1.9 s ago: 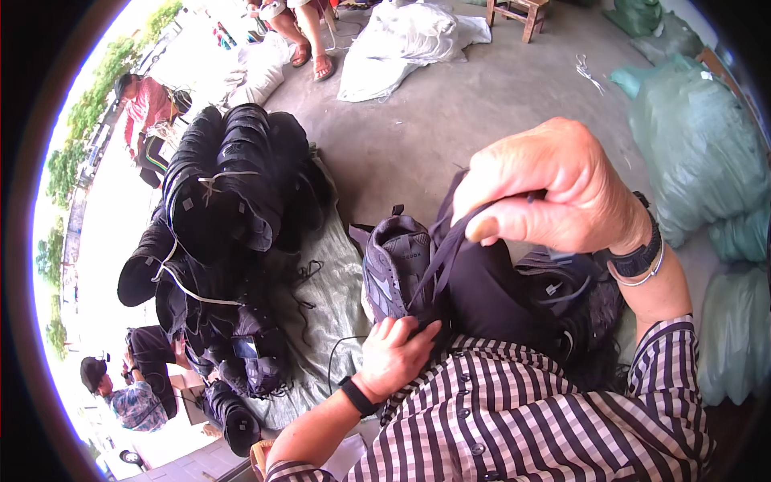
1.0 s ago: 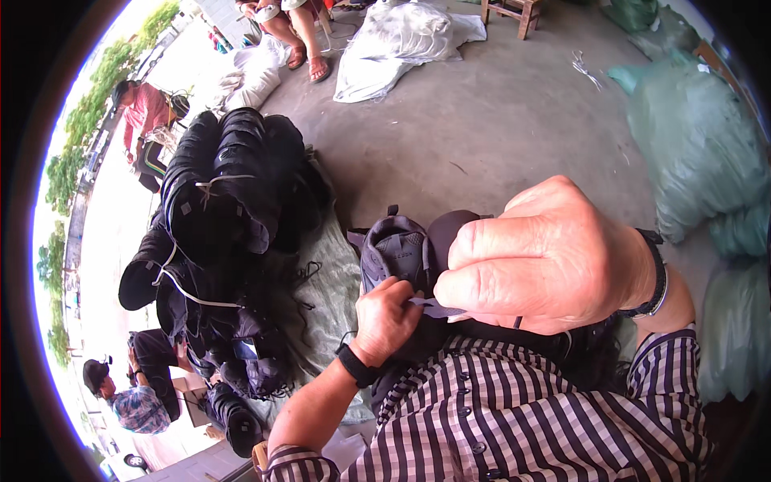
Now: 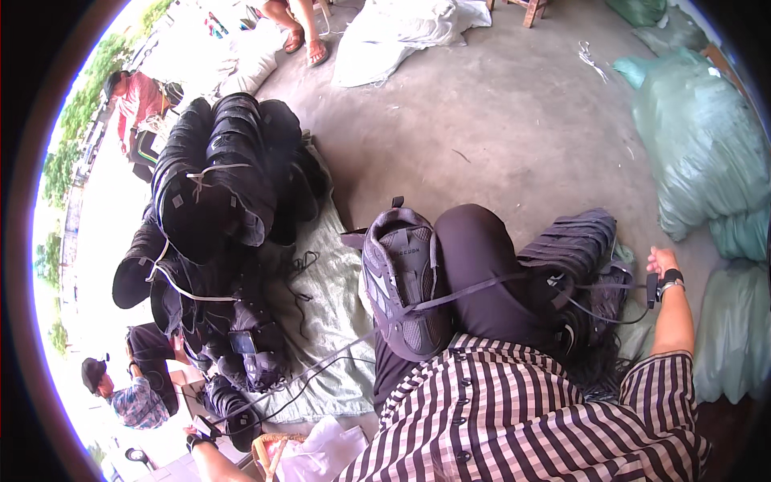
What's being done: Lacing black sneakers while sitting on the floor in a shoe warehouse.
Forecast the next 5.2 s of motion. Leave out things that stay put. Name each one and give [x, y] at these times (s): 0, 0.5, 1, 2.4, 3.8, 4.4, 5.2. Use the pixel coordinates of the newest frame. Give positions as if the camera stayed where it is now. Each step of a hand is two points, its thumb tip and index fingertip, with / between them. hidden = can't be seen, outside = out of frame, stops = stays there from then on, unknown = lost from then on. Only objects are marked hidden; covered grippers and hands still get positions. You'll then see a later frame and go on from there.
black shoelace: [422, 306] [417, 305] [420, 309] [414, 302] [426, 294] [435, 290] [428, 290]
left hand: [206, 386]/[205, 387] [331, 284]/[342, 285] [373, 319]/[378, 324] [395, 303]/[391, 309] [406, 269]/[402, 274] [422, 270]/[422, 267] [414, 266]/[410, 272]
right hand: [648, 239]/[647, 250] [448, 248]/[432, 226] [435, 250]/[430, 248] [444, 293]/[446, 289] [446, 293]/[444, 288] [447, 286]/[446, 284] [452, 293]/[449, 285]

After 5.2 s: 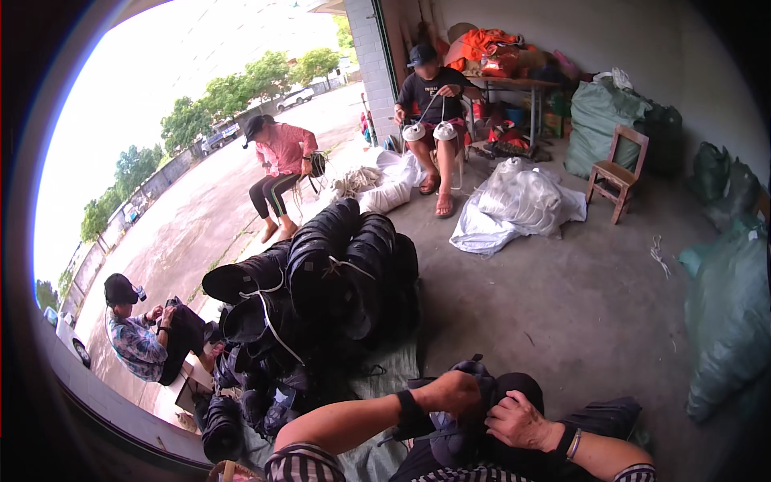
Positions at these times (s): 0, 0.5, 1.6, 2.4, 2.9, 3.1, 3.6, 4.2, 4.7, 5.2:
black shoelace: [475, 422] [460, 429] [478, 426] [471, 417] [465, 416] [468, 417] [462, 419] stops
left hand: [473, 401]/[467, 405] [464, 387]/[461, 386] [445, 436]/[456, 426] [447, 424]/[442, 418] [439, 429]/[430, 420] [438, 425]/[430, 421] [433, 401]/[435, 402] [406, 376]/[408, 375] [371, 379]/[373, 379] [383, 400]/[384, 387]
right hand: [491, 429]/[492, 423] [463, 423]/[461, 429] [490, 460]/[486, 455] [513, 398]/[512, 402] [528, 395]/[520, 398] [484, 441]/[479, 445] [493, 412]/[496, 404] [477, 425]/[478, 428] [505, 426]/[510, 431] [531, 401]/[523, 399]

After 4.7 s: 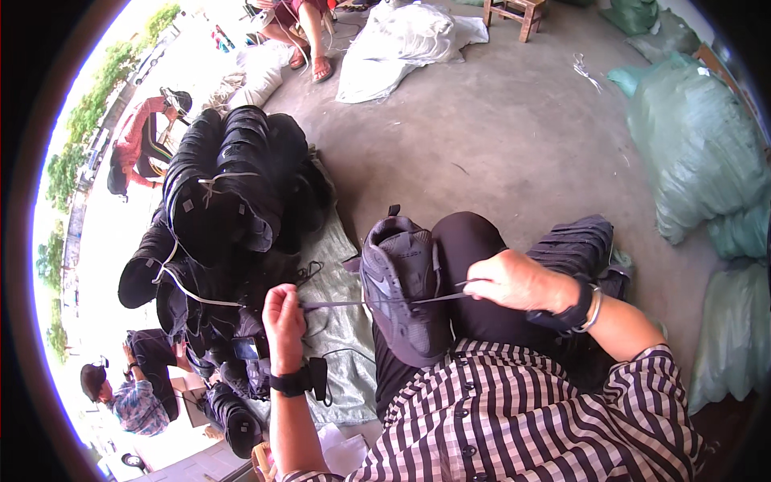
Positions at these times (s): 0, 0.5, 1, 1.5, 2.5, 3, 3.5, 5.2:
left hand: [296, 292]/[298, 291] [322, 308]/[317, 292] [356, 299]/[355, 281] [366, 310]/[369, 307] [383, 299]/[384, 288] [392, 303]/[381, 297] [388, 261]/[392, 264] [360, 304]/[362, 290]
right hand: [468, 289]/[477, 292] [488, 247]/[478, 246] [444, 290]/[450, 289] [433, 291]/[442, 291] [436, 290]/[438, 285] [437, 285]/[434, 283] [415, 242]/[415, 254] [491, 218]/[485, 224]

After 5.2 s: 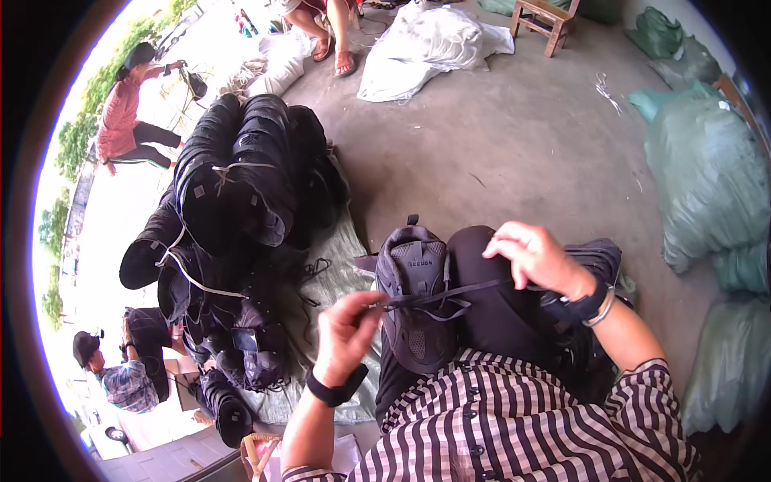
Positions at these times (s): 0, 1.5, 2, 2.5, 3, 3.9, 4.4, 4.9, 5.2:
black shoelace: [425, 299] [426, 294] [409, 301] [410, 298] [412, 302] [430, 300] [416, 298] [411, 304] [410, 310]
left hand: [373, 310]/[376, 296] [387, 314]/[380, 313] [306, 275]/[309, 263] [303, 274]/[305, 264] [274, 271]/[279, 262] [406, 309]/[408, 291] [357, 308]/[360, 302] [360, 295]/[361, 292] [364, 303]/[370, 310]
right hand: [510, 237]/[504, 242] [527, 224]/[518, 232] [447, 318]/[446, 305] [442, 298]/[439, 296] [458, 278]/[457, 274] [461, 272]/[461, 271] [453, 291]/[456, 289] [440, 293]/[447, 291] [443, 293]/[446, 292]

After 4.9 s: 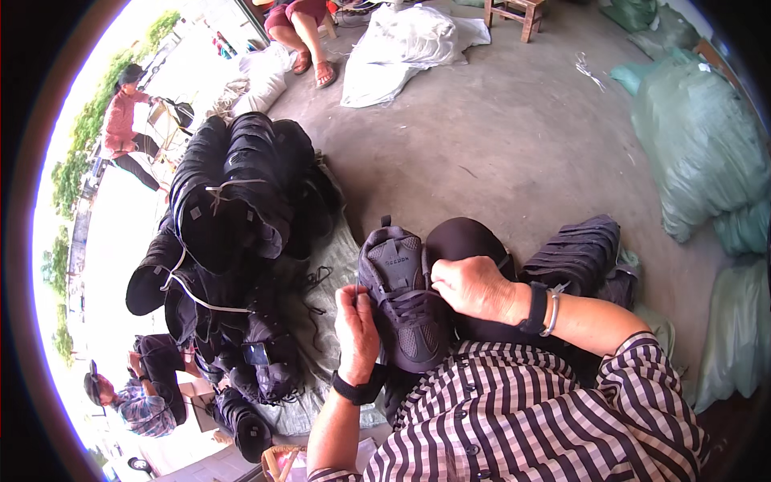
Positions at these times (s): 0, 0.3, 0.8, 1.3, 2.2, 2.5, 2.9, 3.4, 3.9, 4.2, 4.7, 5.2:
black sneaker: [404, 296] [403, 295] [404, 297] [404, 291] [414, 296] [414, 299] [415, 304] [412, 293] [418, 296] stops
black shoelace: [410, 299] [409, 305] [411, 304] [410, 297] [426, 292] [427, 294] [425, 289] [445, 276] [449, 283] [450, 275] stops
left hand: [359, 295]/[360, 293] [364, 303]/[370, 309] [383, 302]/[388, 317] [382, 293]/[380, 305] [407, 300]/[400, 295] [413, 285]/[405, 276] [405, 248]/[406, 260] [397, 274]/[396, 265] [392, 288]/[397, 280] [403, 290]/[404, 284] [405, 286]/[408, 274] [415, 283]/[416, 272]
right hand: [437, 285]/[444, 282] [440, 285]/[443, 284] [442, 280]/[443, 280] [441, 278]/[444, 275] [452, 278]/[447, 278] [457, 281]/[456, 276] [447, 290]/[450, 283] [454, 212]/[452, 225] [463, 231]/[453, 230] [470, 224]/[459, 229] [469, 233]/[454, 231] [472, 232]/[458, 230]

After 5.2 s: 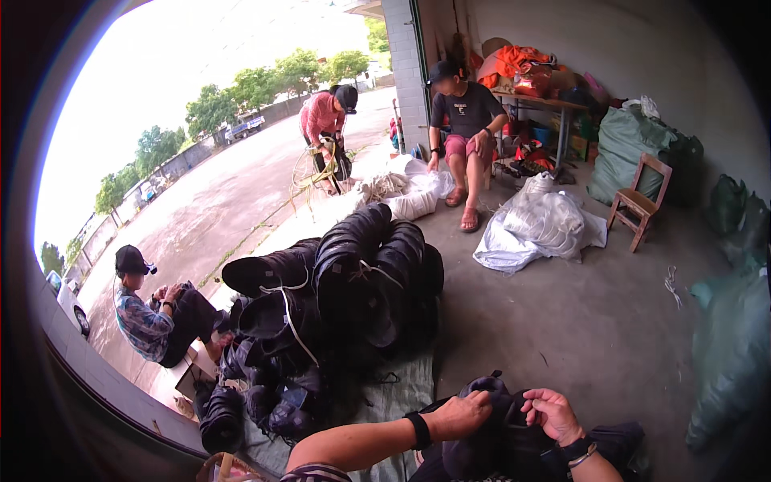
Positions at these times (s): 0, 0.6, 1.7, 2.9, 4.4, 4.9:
black shoelace: [506, 422] [510, 423] [515, 425] [516, 428] [474, 435] [477, 433]
right hand: [535, 400]/[526, 396] [536, 400]/[527, 395] [538, 397]/[531, 395] [536, 396]/[529, 395] [511, 409]/[508, 409] [506, 421]/[508, 420]

